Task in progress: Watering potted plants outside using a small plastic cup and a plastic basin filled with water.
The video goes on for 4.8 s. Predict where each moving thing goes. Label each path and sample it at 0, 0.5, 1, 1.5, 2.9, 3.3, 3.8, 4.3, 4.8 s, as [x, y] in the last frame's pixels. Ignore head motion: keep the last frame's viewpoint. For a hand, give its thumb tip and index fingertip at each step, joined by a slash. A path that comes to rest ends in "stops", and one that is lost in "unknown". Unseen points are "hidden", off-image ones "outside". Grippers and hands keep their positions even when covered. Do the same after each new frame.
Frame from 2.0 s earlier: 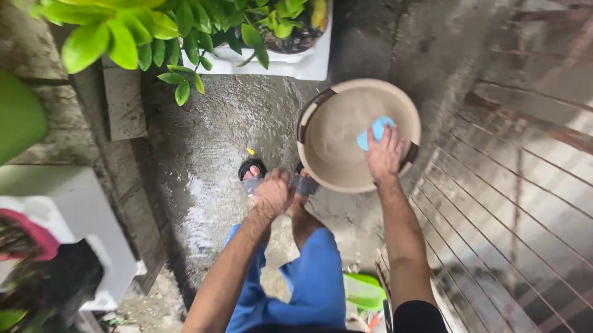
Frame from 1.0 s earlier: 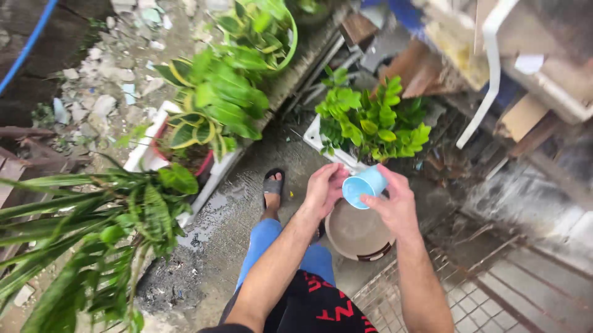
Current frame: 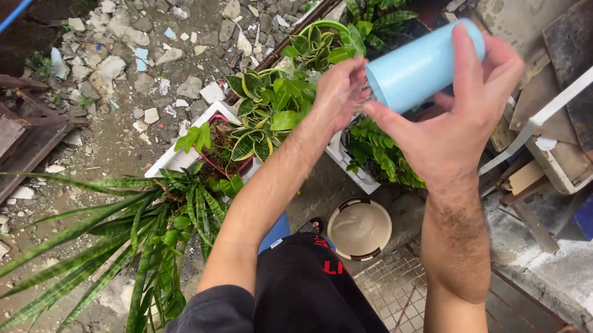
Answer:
light blue plastic cup: [424, 68] [475, 175] [379, 244] [380, 227] [333, 127] [303, 122] [279, 132] [192, 200] [367, 202]
left hand: [358, 59]/[364, 64] [396, 134]/[391, 124] [353, 201]/[347, 195] [331, 219]/[329, 214] [296, 99]/[310, 101] [272, 90]/[283, 90] [260, 111]/[272, 107] [185, 164]/[196, 154] [314, 190]/[304, 177]
right hand: [377, 109]/[455, 35] [420, 189]/[496, 184] [366, 245]/[387, 241] [370, 230]/[377, 221] [321, 139]/[348, 86] [289, 129]/[305, 98] [272, 149]/[280, 115] [215, 226]/[179, 193] [355, 205]/[377, 192]

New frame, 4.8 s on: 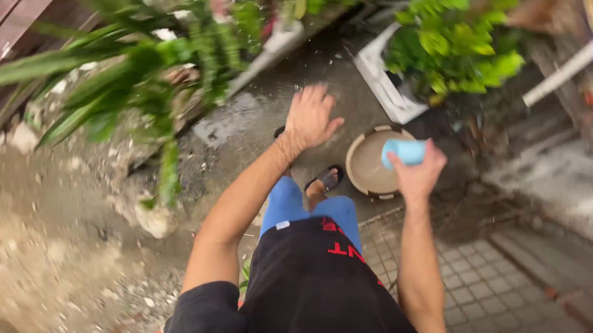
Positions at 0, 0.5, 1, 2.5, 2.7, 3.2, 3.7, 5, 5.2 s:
light blue plastic cup: [404, 153] [388, 211] [357, 206] [390, 91] [369, 117] [339, 21] [309, 45] outside outside
beige plastic basin with brown handles: [381, 163] [381, 163] [373, 205] [370, 136] [369, 143] [349, 144] [325, 151] [334, 108] [334, 106]
left hand: [338, 123]/[326, 104] [350, 189]/[339, 172] [340, 201]/[342, 198] [337, 185]/[330, 173] [343, 194]/[334, 186] [342, 199]/[333, 191] [332, 205]/[323, 201] [345, 168]/[331, 166] [344, 168]/[331, 164]
right hand: [386, 155]/[421, 142] [372, 211]/[394, 206] [366, 206]/[371, 211] [381, 116]/[377, 95] [364, 129]/[367, 106] [322, 63]/outside [298, 95]/[302, 25] outside [342, 33]/outside

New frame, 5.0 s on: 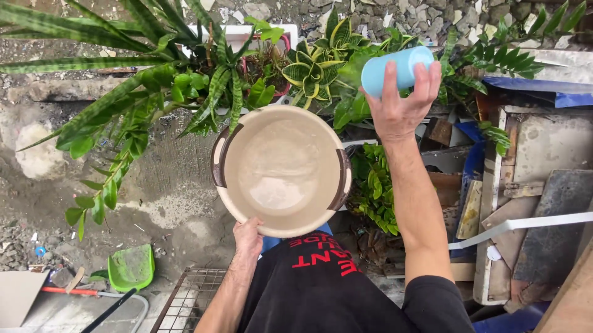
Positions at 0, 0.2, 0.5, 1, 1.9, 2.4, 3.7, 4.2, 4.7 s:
light blue plastic cup: [398, 71] [327, 119] [298, 131] [369, 144] [339, 146] [290, 159] [275, 150] [264, 168] [250, 30]
beige plastic basin with brown handles: [281, 171] [281, 171] [286, 169] [312, 164] [315, 162] [303, 173] [273, 183] [268, 191] [252, 197]
left hand: [261, 220]/[253, 211] [261, 220]/[253, 210] [260, 220]/[253, 209] [281, 207]/[274, 194] [285, 211]/[277, 198] [278, 220]/[272, 212] [259, 237]/[252, 231] [262, 241]/[255, 231] [253, 248]/[245, 240]
right hand: [363, 91]/[389, 65] [310, 139]/[324, 114] [292, 152]/[285, 133] [371, 145]/[376, 127] [335, 163]/[340, 144] [288, 161]/[291, 146] [282, 174]/[265, 161] [261, 168]/[263, 152] [240, 72]/[243, 13]

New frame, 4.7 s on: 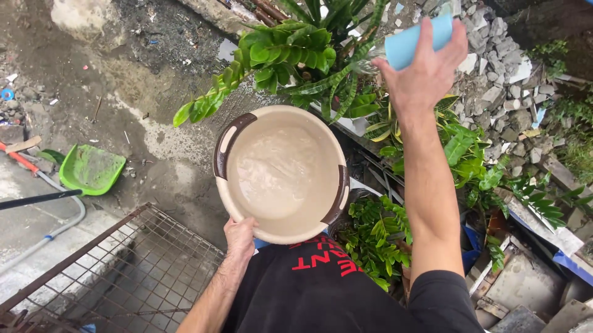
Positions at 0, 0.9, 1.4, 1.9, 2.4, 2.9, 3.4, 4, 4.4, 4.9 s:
light blue plastic cup: [419, 42] [283, 175] [387, 87] [337, 125] [313, 167] [453, 163] [428, 161] [302, 186] [401, 279] outside
beige plastic basin with brown handles: [281, 175] [292, 175] [294, 173] [291, 172] [308, 177] [336, 177] [331, 178] [312, 188] [310, 194] [320, 191]
left hand: [256, 221]/[250, 209] [266, 219]/[261, 205] [268, 218]/[263, 203] [267, 218]/[260, 203] [278, 218]/[274, 205] [292, 211]/[291, 199] [290, 210]/[288, 198] [265, 205]/[266, 193] [267, 200]/[270, 187] [277, 201]/[279, 187]
right hand: [377, 67]/[428, 26] [281, 175]/[287, 160] [356, 105]/[401, 68] [320, 144]/[339, 122] [306, 179]/[313, 159] [423, 170]/[467, 154] [390, 172]/[434, 158] [300, 187]/[313, 179] [388, 276]/[419, 281] [414, 312]/outside

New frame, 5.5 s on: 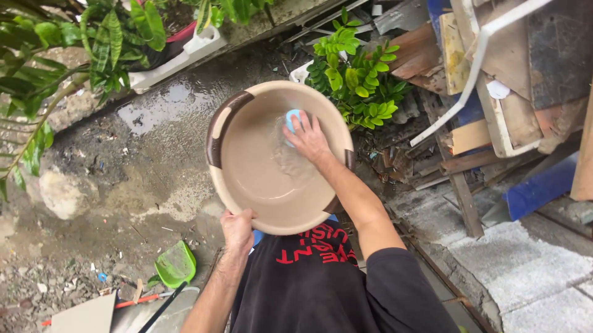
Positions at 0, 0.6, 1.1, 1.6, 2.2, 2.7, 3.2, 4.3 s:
light blue plastic cup: [294, 122] [322, 143] [425, 61] [301, 140] [298, 169] [432, 108] [480, 85] [306, 166]
beige plastic basin with brown handles: [280, 157] [266, 154] [232, 154] [255, 159] [288, 153] [266, 136] [243, 129] [268, 154]
left hand: [253, 211]/[245, 199] [247, 198]/[239, 190] [223, 203]/[212, 194] [240, 208]/[231, 200] [261, 203]/[254, 193] [242, 186]/[232, 173] [224, 182]/[213, 170] [245, 197]/[238, 189]
right hand: [294, 138]/[283, 127] [320, 144]/[322, 124] [388, 76]/[436, 38] [296, 154]/[304, 130] [297, 175]/[296, 154] [412, 115]/[447, 89] [435, 103]/[488, 71] [304, 168]/[305, 152]

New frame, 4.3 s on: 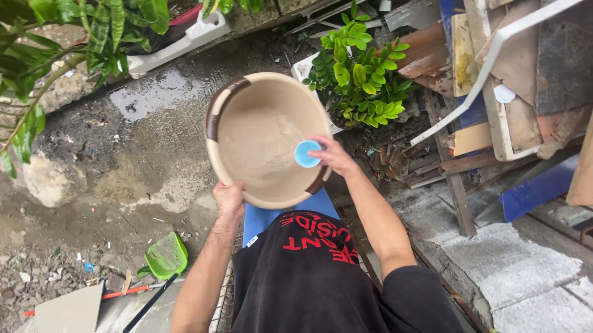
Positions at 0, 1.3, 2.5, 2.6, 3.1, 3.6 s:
light blue plastic cup: [309, 154] [307, 112] [221, 25] outside outside [227, 85]
beige plastic basin with brown handles: [269, 140] [234, 131] [211, 143] [213, 145] [210, 154] [193, 173]
left hand: [244, 183]/[237, 174] [218, 186]/[209, 178] [215, 195]/[207, 188] [220, 196]/[212, 189] [233, 199]/[221, 198] [218, 220]/[209, 219]
right hand: [308, 156]/[307, 139] [298, 131]/[309, 102] [210, 33]/outside outside outside [218, 108]/[220, 68]

